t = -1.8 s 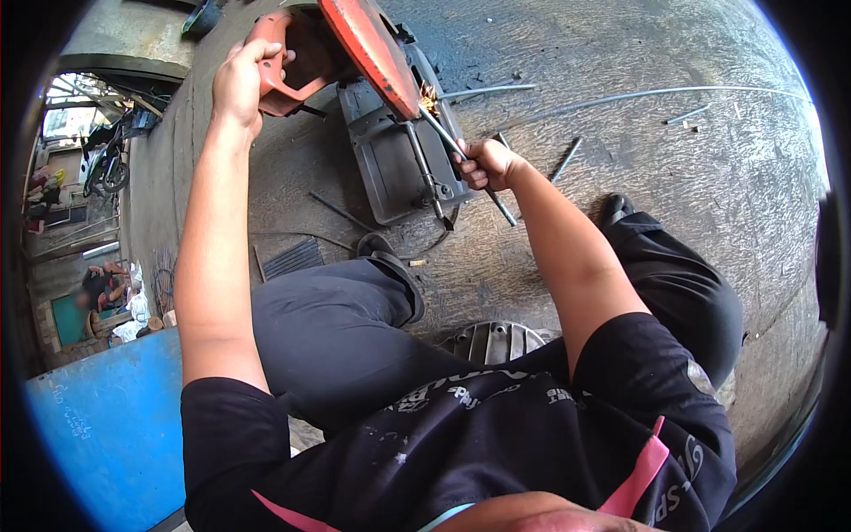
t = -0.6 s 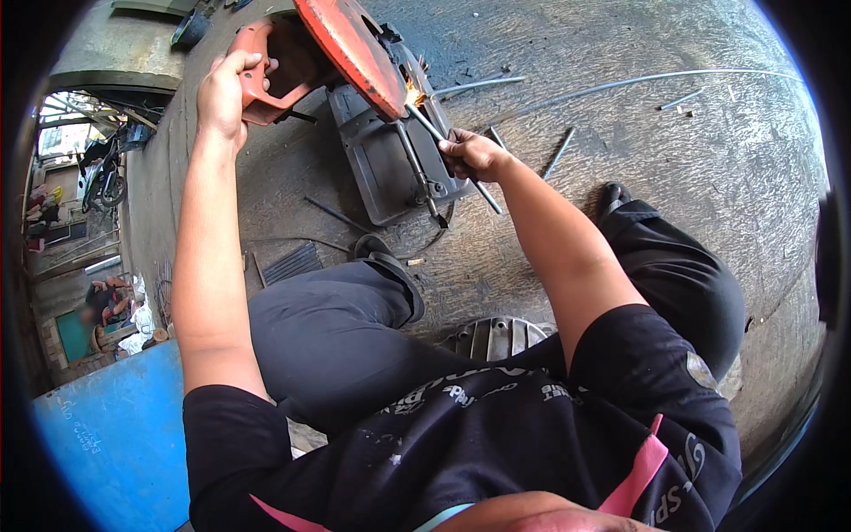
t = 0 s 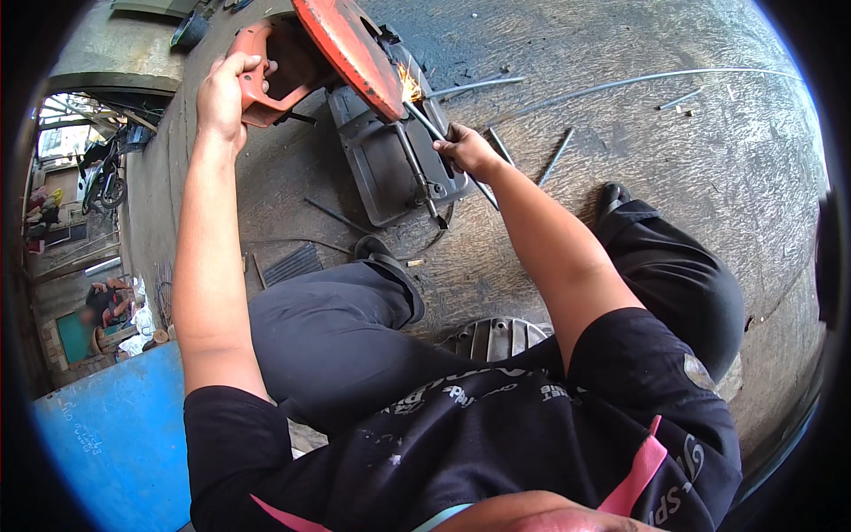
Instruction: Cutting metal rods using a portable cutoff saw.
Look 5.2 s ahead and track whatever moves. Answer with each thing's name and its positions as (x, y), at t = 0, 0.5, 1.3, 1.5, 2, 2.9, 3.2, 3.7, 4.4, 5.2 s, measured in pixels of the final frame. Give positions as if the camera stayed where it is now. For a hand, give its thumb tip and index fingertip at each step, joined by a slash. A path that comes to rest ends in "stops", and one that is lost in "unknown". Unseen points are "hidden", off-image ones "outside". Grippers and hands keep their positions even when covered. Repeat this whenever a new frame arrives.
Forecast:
short grey metal rod: (452, 154) (452, 147) (450, 163) (447, 168) (447, 172) (449, 160) (451, 158) stops
right hand: (433, 145)/(447, 149) (436, 146)/(449, 142) (440, 138)/(438, 156) (438, 140)/(432, 162) (438, 146)/(434, 165) (434, 148)/(443, 154) (441, 138)/(431, 152) (433, 147)/(440, 151) (432, 143)/(441, 139) (432, 149)/(442, 139)

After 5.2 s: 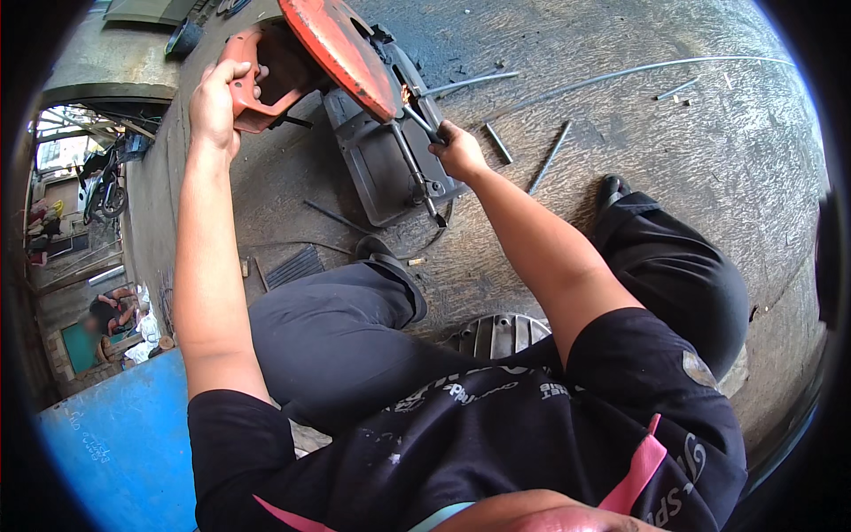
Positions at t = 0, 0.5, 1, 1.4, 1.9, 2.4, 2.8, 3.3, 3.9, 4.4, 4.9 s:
short grey metal rod: (449, 152) (451, 147) (449, 150) (449, 152) (484, 128) (432, 0) (288, 166) (218, 224) (246, 170) outside (484, 50)
orange portable cutoff saw: (346, 101) (345, 101) (345, 102) (345, 103) (328, 106) (256, 168) (256, 168) (256, 168) (256, 168) (305, 118) (339, 93)
right hand: (428, 147)/(437, 137) (432, 134)/(432, 140) (425, 142)/(433, 137) (423, 144)/(433, 135) (456, 100)/(464, 108) (349, 0)/(359, 6) (213, 217)/(259, 184) (201, 352)/(234, 238) (266, 305)/(268, 191) outside (482, 57)/(482, 58)

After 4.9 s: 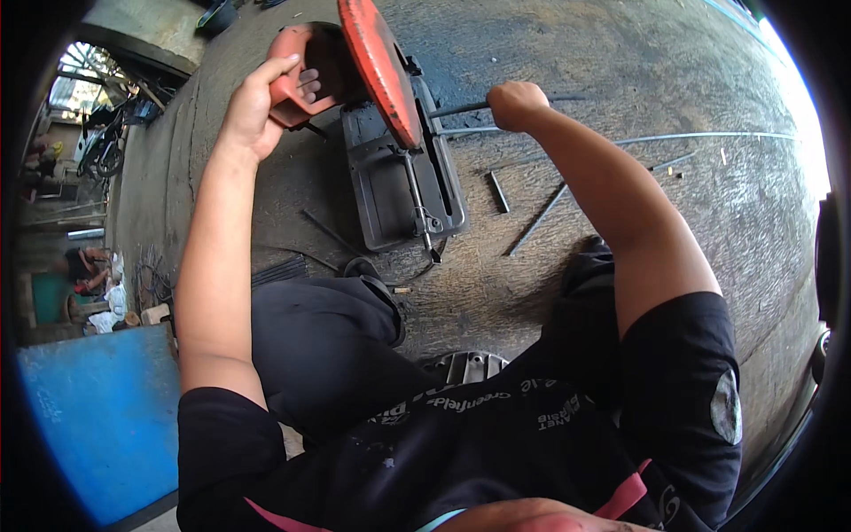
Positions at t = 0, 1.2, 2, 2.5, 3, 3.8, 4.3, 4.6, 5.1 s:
short grey metal rod: (508, 104) (489, 118) (485, 119) (486, 121) (489, 122) (489, 119) (508, 108) (506, 105) (485, 142)
orange portable cutoff saw: (372, 117) (377, 121) (378, 121) (377, 121) (377, 123) (379, 123) (377, 125) (370, 122) (358, 129)
left hand: (292, 56)/(306, 61) (286, 70)/(289, 60) (286, 70)/(290, 62) (286, 69)/(291, 59) (285, 67)/(293, 62) (287, 69)/(290, 57) (285, 70)/(288, 54) (295, 66)/(293, 47) (300, 65)/(292, 44)
right hand: (505, 110)/(504, 111) (487, 128)/(483, 127) (487, 131)/(483, 127) (488, 130)/(483, 128) (488, 131)/(483, 128) (488, 127)/(484, 126) (509, 116)/(505, 117) (514, 123)/(515, 121) (474, 201)/(500, 166)

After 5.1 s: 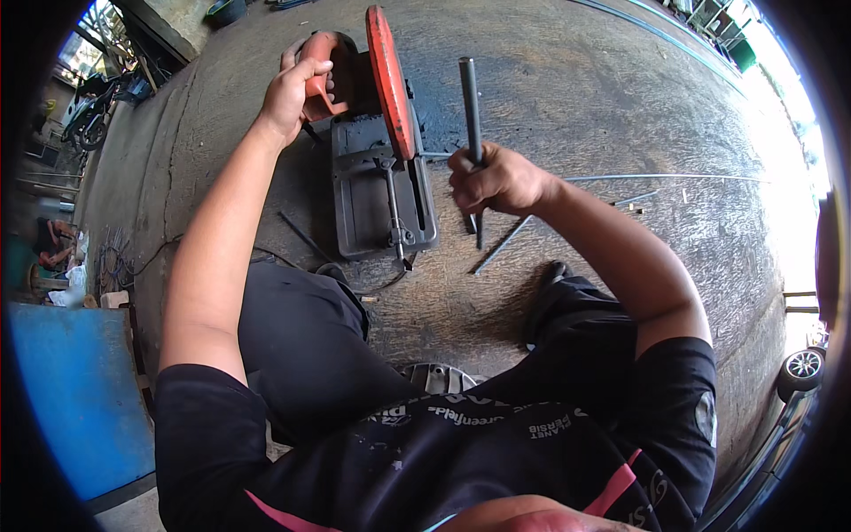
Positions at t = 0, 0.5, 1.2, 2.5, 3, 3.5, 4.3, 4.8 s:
short grey metal rod: (476, 153) (444, 137) (402, 103) (375, 35) (496, 25) outside (392, 93) (460, 201)
left hand: (327, 64)/(318, 44) (327, 45)/(312, 23) (389, 68)/(394, 49) (127, 78)/outside (282, 19)/(364, 17) (356, 35)/outside (393, 82)/(378, 82) (332, 44)/(315, 40)
right hand: (462, 200)/(486, 174) (415, 171)/(442, 159) (391, 152)/(408, 147) (419, 59)/(431, 25) outside outside (407, 101)/(391, 121) (467, 188)/(463, 212)

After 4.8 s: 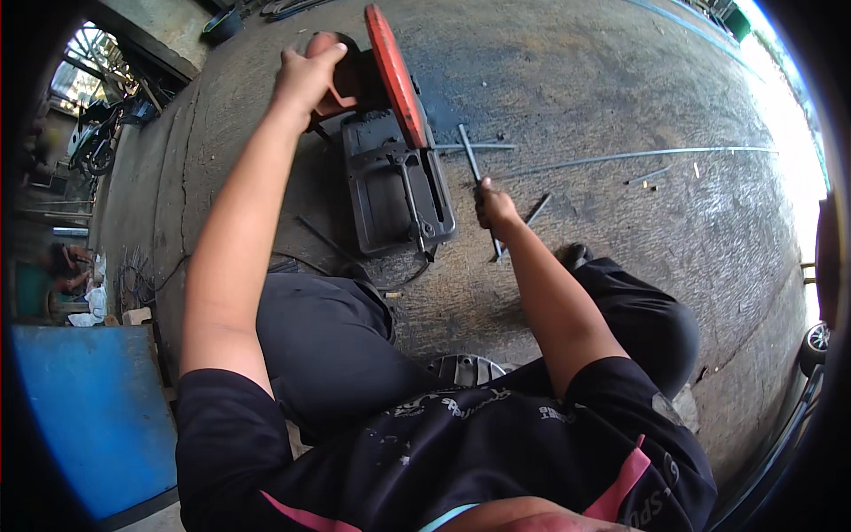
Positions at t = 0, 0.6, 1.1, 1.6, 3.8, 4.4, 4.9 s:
short grey metal rod: (481, 190) (459, 207) (466, 207) (456, 207) (458, 194) (453, 209) (448, 213)
left hand: (346, 41)/(328, 39) (338, 49)/(345, 54) (337, 47)/(345, 51) stops
right hand: (487, 177)/(485, 200) (464, 198)/(456, 217) (464, 194)/(454, 208) (452, 192)/(450, 209) (452, 195)/(455, 191) (451, 195)/(438, 209) (442, 200)/(441, 214)

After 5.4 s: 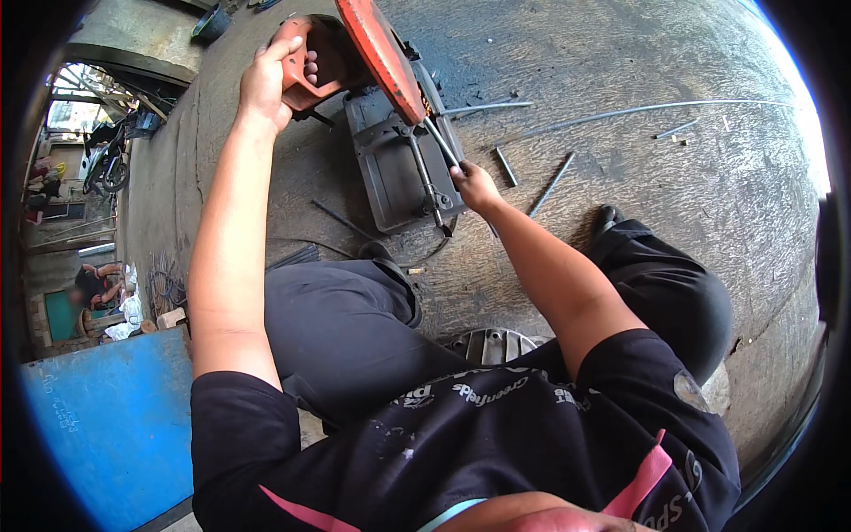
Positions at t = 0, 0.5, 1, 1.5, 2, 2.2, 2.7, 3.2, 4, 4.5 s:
right hand: (448, 168)/(454, 173) (449, 164)/(444, 188) (445, 169)/(446, 175) (456, 163)/(447, 175) (449, 163)/(442, 182) (450, 161)/(447, 179) (450, 160)/(454, 162) (451, 158)/(454, 164) (446, 158)/(442, 181) (450, 158)/(450, 168)

